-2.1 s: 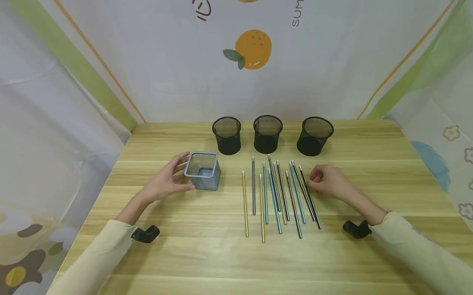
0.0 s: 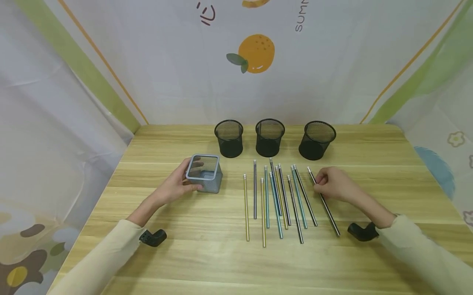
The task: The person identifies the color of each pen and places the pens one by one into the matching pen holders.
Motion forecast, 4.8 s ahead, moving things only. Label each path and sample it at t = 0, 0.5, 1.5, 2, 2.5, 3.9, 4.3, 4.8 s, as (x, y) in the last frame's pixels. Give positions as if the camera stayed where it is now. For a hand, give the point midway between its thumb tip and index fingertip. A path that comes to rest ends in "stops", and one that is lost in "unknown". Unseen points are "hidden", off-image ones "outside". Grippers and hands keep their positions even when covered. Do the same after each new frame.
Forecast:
black pencil: (324, 202) (332, 196) (338, 172) (340, 159) (346, 147) (349, 120) (349, 114) (344, 117)
right hand: (314, 187) (322, 181) (335, 158) (341, 149) (349, 140) (356, 113) (353, 108) (346, 112)

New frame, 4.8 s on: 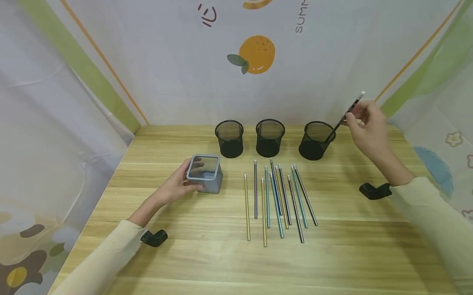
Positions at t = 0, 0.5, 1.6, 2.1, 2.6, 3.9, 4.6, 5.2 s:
black pencil: (344, 117) (340, 129) (332, 136) stops
right hand: (346, 112) (346, 109) (344, 120) (331, 135) (319, 146) (306, 174) (300, 182) (302, 184)

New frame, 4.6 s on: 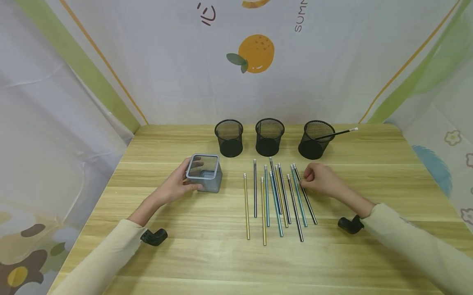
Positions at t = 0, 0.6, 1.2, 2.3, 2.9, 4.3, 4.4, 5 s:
black pencil: (305, 194) (311, 194) (314, 191) (315, 182) (321, 165) (338, 131) (340, 128) (349, 116)
right hand: (300, 181) (302, 183) (304, 181) (307, 171) (316, 155) (339, 125) (342, 123) (351, 112)

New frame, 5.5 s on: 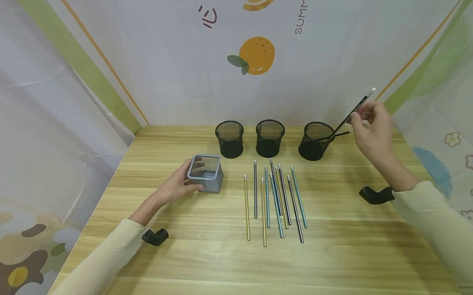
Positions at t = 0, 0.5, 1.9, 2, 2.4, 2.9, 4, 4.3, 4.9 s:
black pencil: (350, 116) (346, 120) (335, 136) stops
right hand: (351, 112) (347, 119) (347, 111) (348, 112) (337, 130) (319, 148) (299, 170) (297, 172) (294, 176)

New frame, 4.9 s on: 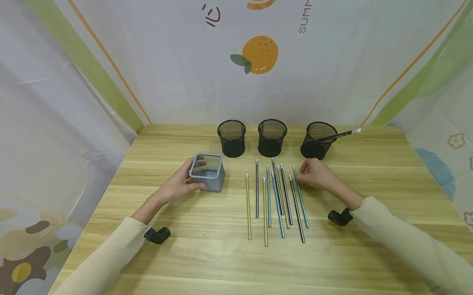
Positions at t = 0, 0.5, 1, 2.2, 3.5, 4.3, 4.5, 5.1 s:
teal pencil: (301, 197) (304, 198) (305, 197) (304, 185) (297, 146) (298, 124) (297, 119) (293, 110)
right hand: (296, 176) (295, 180) (296, 179) (296, 165) (297, 131) (300, 113) (300, 107) (295, 98)

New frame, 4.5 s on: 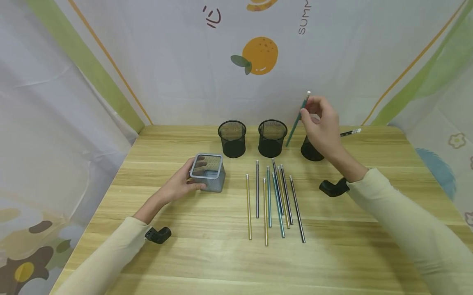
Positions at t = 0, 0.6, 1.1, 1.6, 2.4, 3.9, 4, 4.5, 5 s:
teal pencil: (297, 120) (293, 110) (289, 115) (282, 134) stops
right hand: (300, 107) (295, 99) (290, 104) (288, 103) (286, 124) (293, 172) (293, 175) (294, 185) (293, 186)

